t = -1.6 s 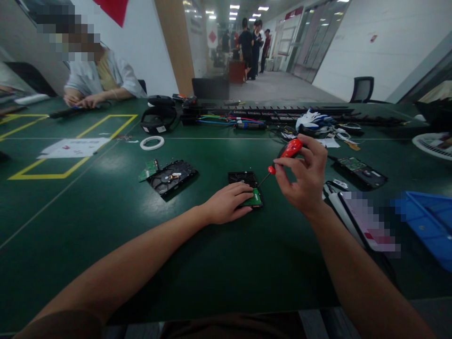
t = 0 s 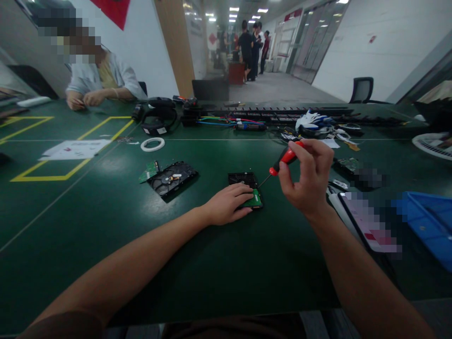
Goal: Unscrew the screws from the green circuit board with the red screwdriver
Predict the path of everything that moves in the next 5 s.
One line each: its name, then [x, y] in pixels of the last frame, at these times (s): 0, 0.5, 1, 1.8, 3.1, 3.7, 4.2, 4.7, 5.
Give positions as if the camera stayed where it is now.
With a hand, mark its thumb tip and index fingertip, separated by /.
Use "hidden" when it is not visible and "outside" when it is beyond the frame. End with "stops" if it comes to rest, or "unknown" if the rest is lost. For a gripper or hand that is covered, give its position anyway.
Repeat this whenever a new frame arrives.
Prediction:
right hand: [283, 165]/[289, 142] [279, 165]/[289, 144] [278, 166]/[294, 146] [279, 167]/[290, 139] [282, 166]/[296, 143] [283, 166]/[291, 145] [283, 165]/[291, 141] [281, 165]/[293, 142] [279, 166]/[298, 145]

